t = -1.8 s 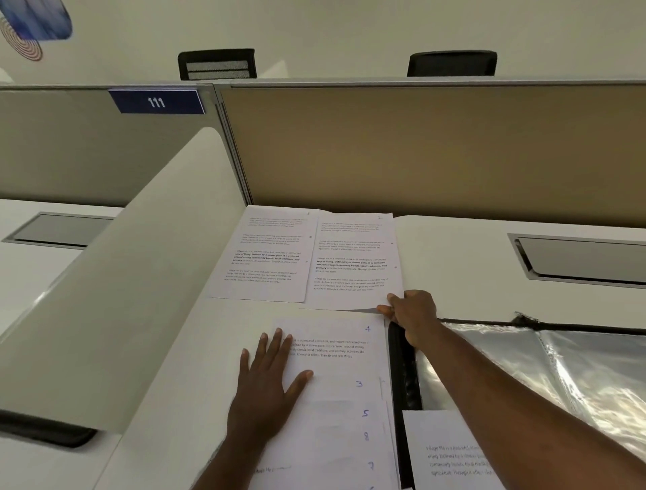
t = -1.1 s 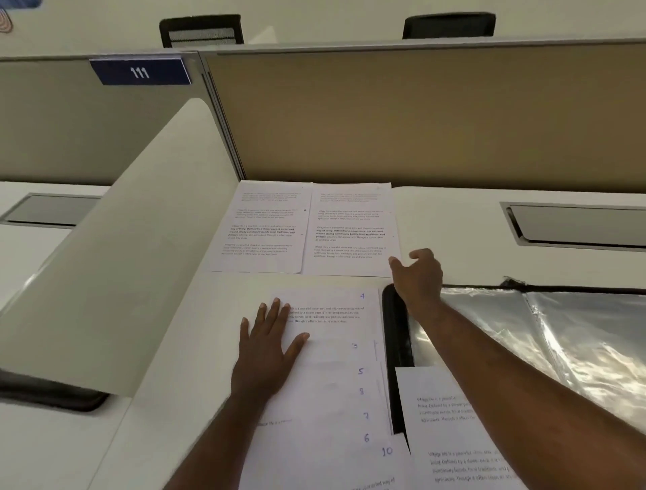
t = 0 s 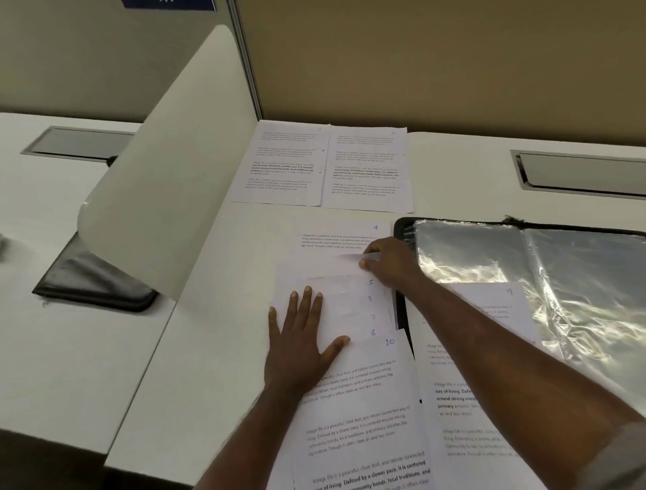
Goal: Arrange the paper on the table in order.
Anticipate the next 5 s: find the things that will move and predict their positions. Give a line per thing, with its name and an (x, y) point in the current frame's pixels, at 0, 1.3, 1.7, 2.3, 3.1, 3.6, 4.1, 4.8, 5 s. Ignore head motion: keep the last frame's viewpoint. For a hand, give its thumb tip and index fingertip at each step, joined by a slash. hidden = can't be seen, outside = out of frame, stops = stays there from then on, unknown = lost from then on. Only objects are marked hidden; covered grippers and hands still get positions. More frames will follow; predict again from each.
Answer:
printed sheet numbered 3: (328, 267) (404, 187) (419, 186) (426, 183) (460, 175) (455, 174) stops
left hand: (344, 333)/(316, 290) (338, 259)/(304, 234) (361, 198)/(371, 206) (383, 189)/(387, 199) (357, 254)/(336, 236) (348, 254)/(328, 235) (335, 331)/(304, 287) (342, 392)/(307, 326) (342, 391)/(308, 326)
right hand: (361, 261)/(364, 259) (467, 85)/(469, 87) (496, 87)/(501, 88) (472, 233)/(465, 234) (496, 201)/(495, 209) (473, 193)/(493, 187) (364, 259)/(388, 209) (362, 255)/(385, 218) (363, 256)/(390, 217)

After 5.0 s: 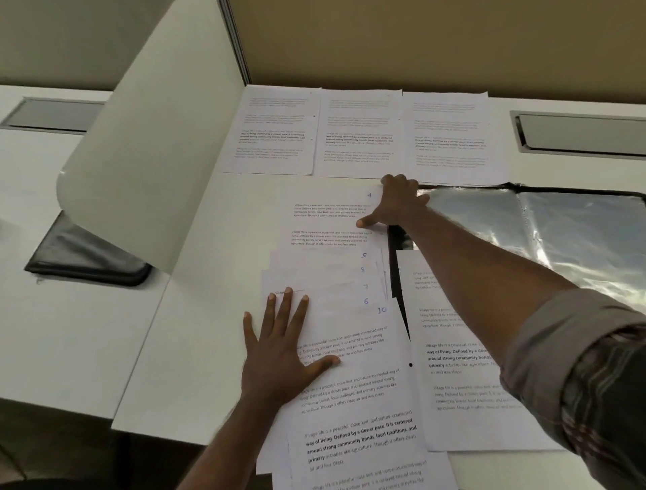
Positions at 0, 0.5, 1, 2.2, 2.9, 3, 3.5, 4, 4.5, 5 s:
printed sheet numbered 4: (328, 222) (328, 222) (329, 220) (435, 161) (554, 145) (556, 140) (547, 142) stops
left hand: (336, 354)/(302, 294) (337, 354)/(302, 294) (337, 352)/(302, 295) (382, 190)/(383, 185) (503, 190)/(490, 186) (502, 207)/(473, 198) (502, 252)/(457, 214) (499, 251)/(457, 212) (410, 267)/(381, 233) (290, 363)/(233, 338)
right hand: (356, 224)/(384, 184) (355, 225)/(381, 182) (352, 230)/(361, 205) (510, 127)/(502, 115) (598, 210)/(592, 208) (595, 197)/(588, 197) (588, 177)/(585, 180) (606, 172)/(615, 177) (511, 219)/(519, 206) (367, 369)/(366, 313)

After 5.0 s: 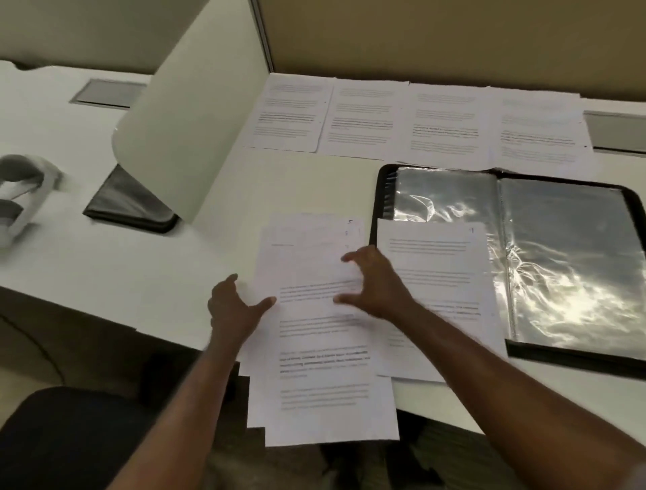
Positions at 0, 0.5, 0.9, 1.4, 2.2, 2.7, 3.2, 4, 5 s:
stack of printed sheets: (318, 328) (324, 340) (318, 332) (295, 264) (303, 262) stops
printed sheet numbered 9: (439, 295) (439, 295) (439, 295) (439, 295) (439, 295) (430, 306) (426, 307) (442, 314) outside
black folder with plastic sleeves: (510, 263) (510, 263) (510, 263) (510, 263) (510, 263) (501, 263) (496, 262) (512, 271) outside
left hand: (275, 299)/(234, 275) (289, 302)/(260, 289) (279, 301)/(273, 293) (264, 243)/(260, 234) (307, 257)/(288, 227) (425, 276)/(399, 242) (423, 265)/(386, 237) (436, 264)/(409, 235) outside
right hand: (333, 305)/(340, 264) (324, 332)/(330, 281) (329, 319)/(338, 280) (404, 293)/(419, 269) (415, 292)/(437, 265) (618, 326)/outside (625, 328)/outside outside outside

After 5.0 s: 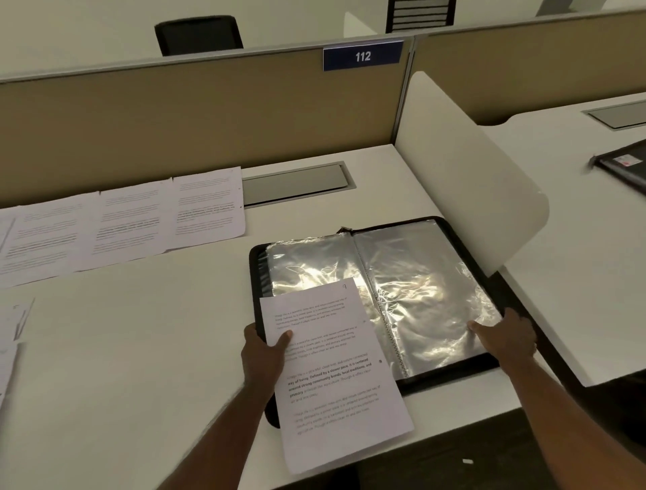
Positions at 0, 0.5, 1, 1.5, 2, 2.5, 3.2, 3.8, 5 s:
printed sheet numbered 5: hidden hidden hidden hidden hidden hidden hidden (56, 256) outside
stack of printed sheets: (10, 349) (10, 349) (10, 349) (10, 349) (10, 349) (10, 349) outside (89, 379) (189, 362)
printed sheet numbered 9: (331, 372) (335, 368) (324, 372) (290, 363) (276, 344) (262, 337) stops
black folder with plastic sleeves: (378, 306) (387, 289) stops
left hand: (288, 333)/(265, 327) (291, 336)/(273, 326) (286, 339)/(263, 324) (211, 363)/(192, 346) (53, 389)/(50, 374) outside outside (50, 358)/(52, 344) (85, 292)/(44, 270)
right hand: (465, 325)/(505, 314) (359, 329)/(382, 306) (354, 345)/(366, 331) (320, 339)/(325, 326) (286, 327)/(304, 311) (97, 345)/(113, 319) (81, 358)/(106, 330) (160, 264)/(161, 277) (43, 154)/(52, 158)

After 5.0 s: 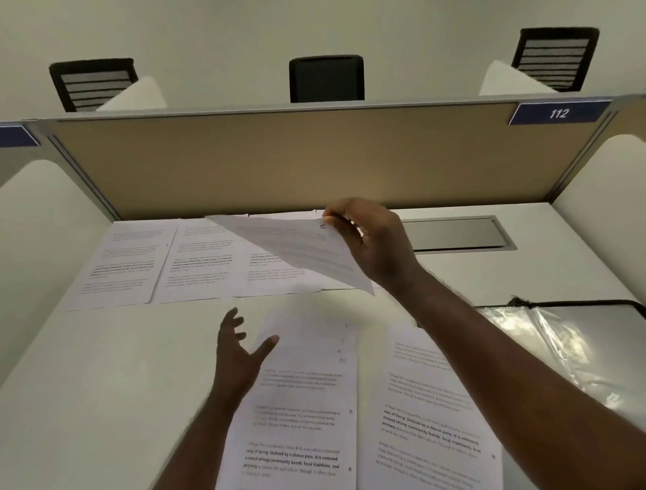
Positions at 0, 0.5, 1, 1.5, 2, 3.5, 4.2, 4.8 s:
printed sheet numbered 5: (303, 248) (360, 248) (420, 235) (460, 231) (454, 231) (375, 279) stops
printed sheet numbered 6: hidden hidden hidden hidden hidden hidden (343, 423) (339, 398)
stack of printed sheets: (301, 404) (301, 404) (301, 404) (301, 404) (301, 404) (306, 424) (301, 427) (302, 427)
left hand: (279, 336)/(239, 304) (309, 255)/(314, 256) (367, 248)/(366, 244) (385, 266)/(375, 258) (353, 281)/(344, 271) (268, 426)/(249, 383) (269, 430)/(235, 374) (269, 429)/(237, 377)
right hand: (334, 211)/(332, 213) (423, 188)/(424, 189) (446, 303)/(444, 309) (480, 283)/(477, 283) (474, 278)/(471, 281) (341, 423)/(353, 394) (322, 419)/(348, 400) (333, 412)/(342, 399)

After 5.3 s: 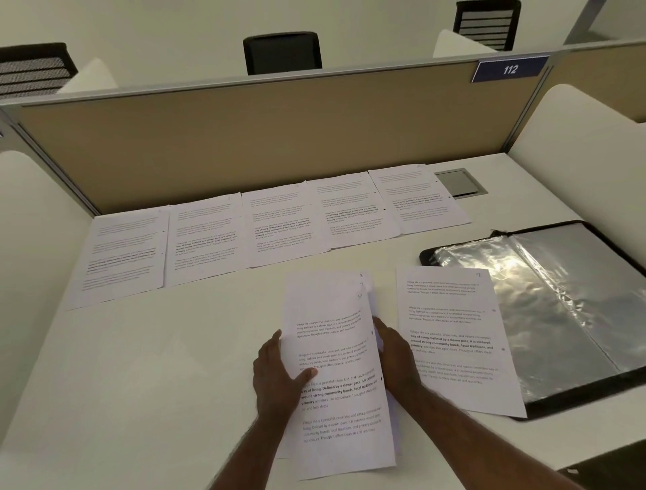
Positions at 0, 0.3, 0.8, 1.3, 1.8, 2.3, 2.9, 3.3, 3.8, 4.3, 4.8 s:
printed sheet numbered 6: (374, 328) (377, 326) (377, 327) (377, 325) (437, 272) (449, 244) (470, 207) (497, 182) (496, 183) (489, 186) (497, 178)
stack of printed sheets: (336, 374) (336, 374) (340, 370) (340, 371) (359, 276) stops
left hand: (315, 371)/(276, 334) (314, 367)/(280, 338) (312, 362)/(286, 341) (309, 361)/(287, 342) (311, 360)/(290, 344) (399, 251)/(409, 257) (442, 226)/(442, 221) (463, 205)/(458, 201) (414, 235)/(411, 227) (419, 233)/(407, 230) (420, 229)/(403, 223)
right hand: (363, 333)/(368, 318) (366, 343)/(378, 320) (369, 338)/(376, 312) (381, 328)/(385, 338) (489, 253)/(486, 265) (490, 220)/(492, 240) (504, 248)/(499, 256) (517, 221)/(514, 223) (514, 211)/(510, 215) (505, 208)/(502, 217) (497, 210)/(512, 207)

